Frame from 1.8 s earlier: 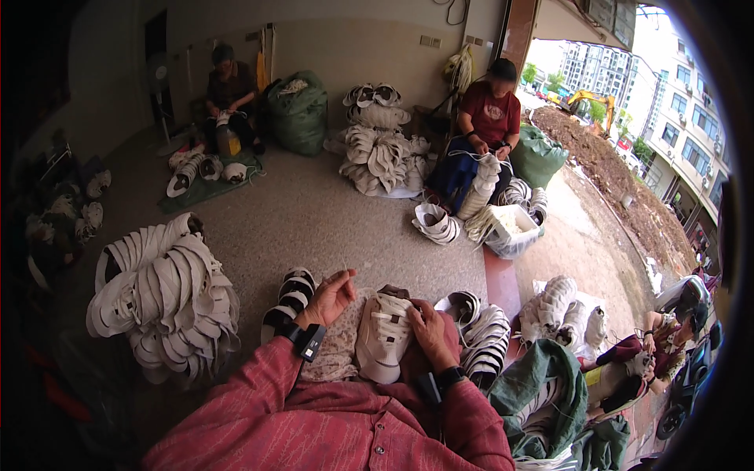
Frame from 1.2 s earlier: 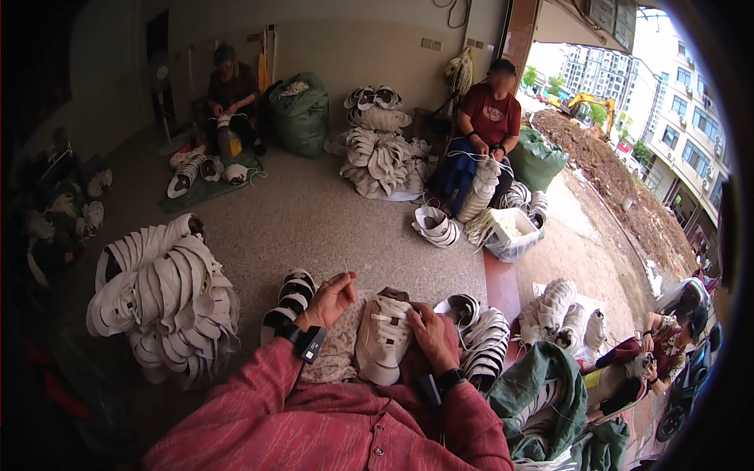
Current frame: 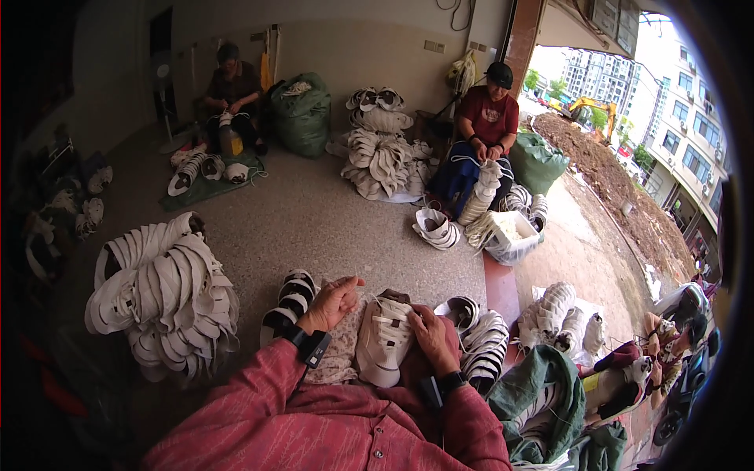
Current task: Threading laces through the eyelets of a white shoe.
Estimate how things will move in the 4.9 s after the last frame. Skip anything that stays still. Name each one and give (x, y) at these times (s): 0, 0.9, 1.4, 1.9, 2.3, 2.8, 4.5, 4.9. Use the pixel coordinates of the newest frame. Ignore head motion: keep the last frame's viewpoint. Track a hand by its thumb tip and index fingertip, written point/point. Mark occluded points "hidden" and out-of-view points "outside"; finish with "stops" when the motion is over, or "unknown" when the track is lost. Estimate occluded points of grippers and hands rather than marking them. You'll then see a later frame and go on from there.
white flat shoelace: (386, 318) (384, 323) (387, 320) (385, 315) (392, 322) (391, 322) (402, 329) (400, 324)
left hand: (354, 278)/(361, 285) (355, 281)/(363, 290) (369, 300)/(368, 305) (331, 250)/(339, 255) (371, 309)/(368, 309) (375, 312)/(370, 317) (390, 321)/(384, 316) (391, 309)/(383, 314)
right hand: (411, 315)/(413, 307) (410, 316)/(411, 310) (414, 316)/(414, 309) (415, 315)/(417, 309) (415, 315)/(417, 309) (415, 315)/(416, 309) (416, 295)/(417, 300) (445, 301)/(449, 299)

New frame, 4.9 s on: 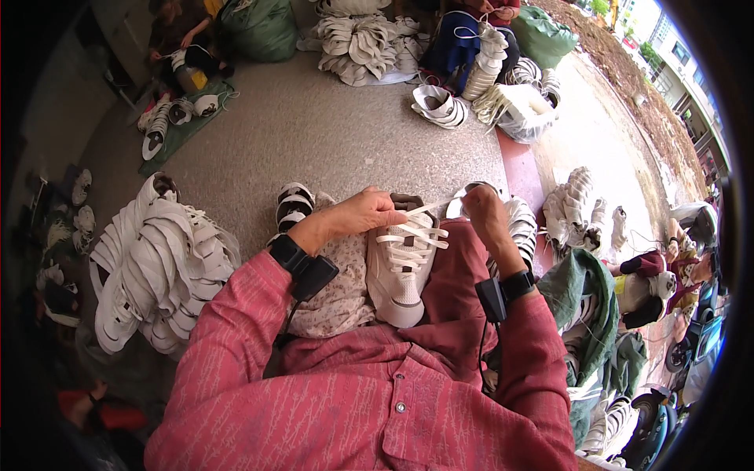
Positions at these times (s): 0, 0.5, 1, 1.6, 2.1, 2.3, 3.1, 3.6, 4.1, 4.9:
white laced shoe upper: (402, 261) (401, 261) (400, 263) (401, 263) (406, 262) (401, 260) (474, 321) (514, 326) hidden hidden
stack of unlaced white shoe uppers: hidden hidden hidden hidden hidden hidden (405, 267) (314, 91) (395, 226) (391, 271)
left hand: (400, 221)/(391, 228) (385, 243)/(379, 232) (386, 257)/(387, 244) (386, 221)/(384, 220) (398, 177)/(395, 194) (403, 182)/(398, 198) (419, 227)/(419, 223) (248, 120)/(267, 109) (356, 148)/(379, 147) (409, 208)/(412, 196)
right hand: (465, 199)/(470, 195) (440, 254)/(441, 232) (441, 254)/(448, 245) (449, 227)/(446, 223) (428, 208)/(420, 202) (433, 210)/(422, 202) (509, 288)/(489, 260) (557, 289)/(536, 244) (436, 222)/(429, 209) (416, 222)/(415, 195)

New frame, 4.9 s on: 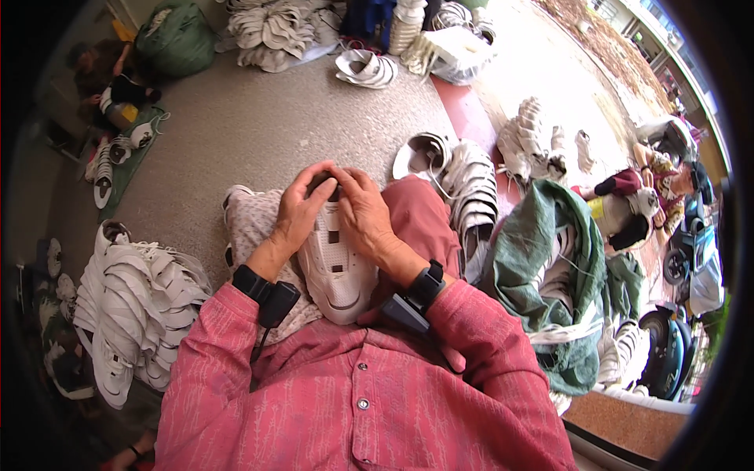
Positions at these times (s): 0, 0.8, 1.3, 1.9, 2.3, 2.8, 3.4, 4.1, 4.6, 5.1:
stack of unlaced white shoe uppers: (337, 252) (335, 242) (334, 242) (334, 241) (336, 241) (336, 241) (336, 241) (336, 241) (343, 239) (343, 238)
white flat shoelace: hidden hidden hidden (538, 336) (481, 314) (374, 198) (385, 221) (342, 292) stops
left hand: (331, 183)/(335, 169) (320, 183)/(328, 179) (319, 189)/(324, 179) (322, 189)/(324, 179) (435, 292)/(445, 228) (116, 265)/(139, 287) (131, 289)/(132, 280) (171, 222)/(178, 216) (334, 250)/(333, 226) (339, 256)/(340, 249)
right hand: (345, 195)/(337, 168) (556, 318)/(555, 316) (549, 321)/(549, 321) (552, 324)/(555, 327) (485, 262)/(484, 262) (458, 183)/(458, 205) (598, 179)/(591, 165) (546, 201)/(548, 183) (372, 254)/(372, 248) (369, 260)/(368, 254)

